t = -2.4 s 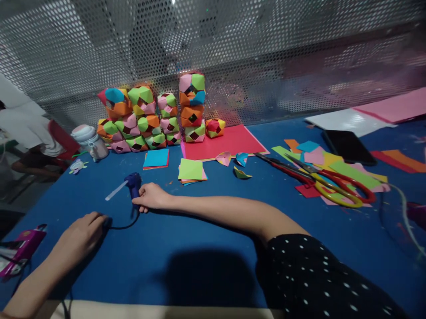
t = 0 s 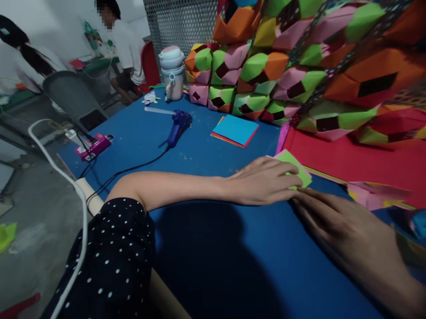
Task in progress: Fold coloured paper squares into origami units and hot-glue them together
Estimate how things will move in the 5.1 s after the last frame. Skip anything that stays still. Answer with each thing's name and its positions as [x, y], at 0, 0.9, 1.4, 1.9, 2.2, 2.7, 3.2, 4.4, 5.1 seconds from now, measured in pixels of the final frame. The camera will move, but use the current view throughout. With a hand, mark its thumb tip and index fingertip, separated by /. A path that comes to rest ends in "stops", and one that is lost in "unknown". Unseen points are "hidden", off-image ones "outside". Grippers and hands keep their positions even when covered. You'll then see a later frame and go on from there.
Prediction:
lime green paper square: [293, 170] [301, 167] [294, 153] [301, 152] [300, 153] [298, 156] [290, 158] stops
pink paper square: hidden [345, 158] [345, 158] [345, 158] [338, 170] [357, 182] [368, 194] [336, 225] [358, 241]
left hand: [297, 192]/[300, 186] [282, 168]/[295, 169] [285, 152]/[291, 152] [285, 153]/[292, 155] [284, 153]/[292, 155] [277, 159]/[290, 162] [296, 177]/[307, 181] [278, 203]/[303, 194] [280, 208]/[298, 221]
right hand: [299, 211]/[288, 192] [327, 194]/[308, 187] [312, 192]/[302, 190] [317, 191]/[322, 171] [326, 192]/[313, 189] [310, 209]/[315, 216] [320, 214]/[318, 215] [315, 219]/[310, 209] [332, 239]/[315, 236]

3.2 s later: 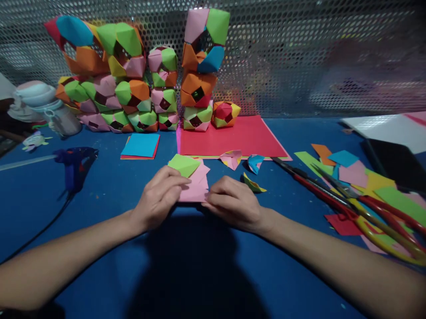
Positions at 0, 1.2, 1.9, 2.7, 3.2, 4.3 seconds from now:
pink paper square: [192, 191] [203, 216] [212, 223] [215, 222] [218, 222] [224, 207]
left hand: [178, 185]/[190, 182] [188, 206]/[199, 189] [190, 210]/[203, 214] [198, 216]/[184, 222] [191, 217]/[195, 219] [203, 213]/[199, 216]
right hand: [208, 203]/[207, 204] [212, 205]/[206, 198] [221, 216]/[216, 220] [230, 217]/[235, 230] [237, 212]/[242, 227] [223, 205]/[228, 173]

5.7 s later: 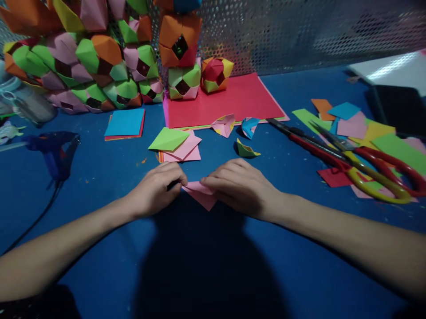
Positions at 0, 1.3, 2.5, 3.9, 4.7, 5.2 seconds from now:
pink paper square: [202, 193] [204, 194] [203, 194] [209, 193] [215, 199] [222, 200]
left hand: [179, 183]/[185, 188] [181, 183]/[185, 189] [186, 184]/[188, 188] [190, 194]/[189, 195] [218, 216]/[212, 195] unknown
right hand: [214, 187]/[207, 191] [221, 194]/[214, 200] [217, 201]/[214, 201] [242, 197]/[247, 203] [225, 199]/[218, 187] [234, 214]/[231, 195]

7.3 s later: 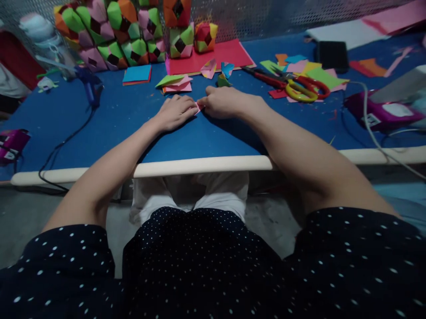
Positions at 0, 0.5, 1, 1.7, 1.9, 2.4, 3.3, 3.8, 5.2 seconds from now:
pink paper square: [198, 107] [197, 108] [193, 106] [193, 100] [192, 98] [192, 99] [197, 105] [196, 111] [193, 100]
left hand: [198, 110]/[199, 111] [197, 109]/[199, 111] [191, 113]/[193, 111] [186, 103]/[187, 103] [186, 94]/[186, 98] [185, 93]/[186, 97] [187, 103]/[194, 97] [186, 107]/[195, 106] [185, 93]/[195, 89]
right hand: [205, 109]/[201, 105] [205, 108]/[201, 106] [202, 105]/[197, 104] [209, 93]/[202, 89] [202, 90]/[202, 80] [203, 96]/[201, 83] [204, 106]/[196, 91] [204, 106]/[192, 98] [202, 87]/[201, 85]

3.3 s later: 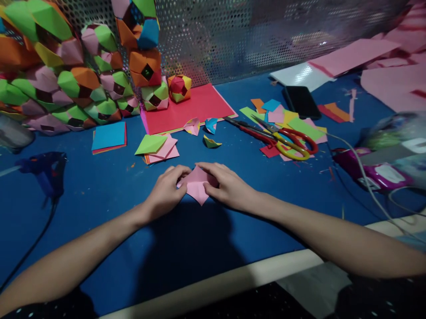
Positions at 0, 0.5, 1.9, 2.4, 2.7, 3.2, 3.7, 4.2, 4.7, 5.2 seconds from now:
pink paper square: [198, 185] [199, 193] [195, 189] [200, 195] [203, 200] [196, 195] stops
left hand: [185, 183]/[192, 175] [185, 187]/[196, 184] [185, 182]/[194, 173] [192, 183]/[199, 184] [198, 189]/[202, 194] [194, 188]/[192, 193] [190, 191]/[196, 188] [192, 189]/[196, 191] [190, 190]/[198, 191] [198, 191]/[199, 190]
right hand: [207, 185]/[194, 167] [207, 185]/[191, 177] [204, 176]/[200, 166] [203, 178]/[207, 174] [201, 184]/[202, 186] [201, 188]/[200, 189] [202, 187]/[203, 189] [200, 189]/[202, 189] [209, 190]/[196, 193] [207, 195]/[196, 193]

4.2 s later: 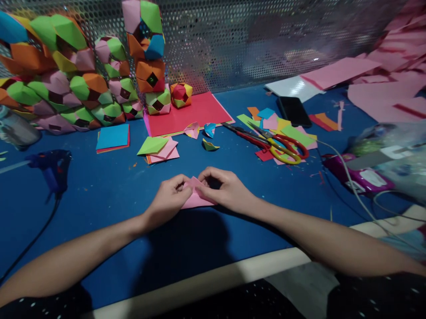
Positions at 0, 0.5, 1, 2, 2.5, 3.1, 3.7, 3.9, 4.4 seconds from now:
left hand: [191, 187]/[195, 190] [189, 188]/[197, 189] [196, 188]/[198, 188] [194, 184]/[201, 184] [194, 185]/[200, 187] [194, 181]/[193, 185] [193, 186]/[193, 190] [193, 188]/[193, 191] [192, 184]/[190, 186]

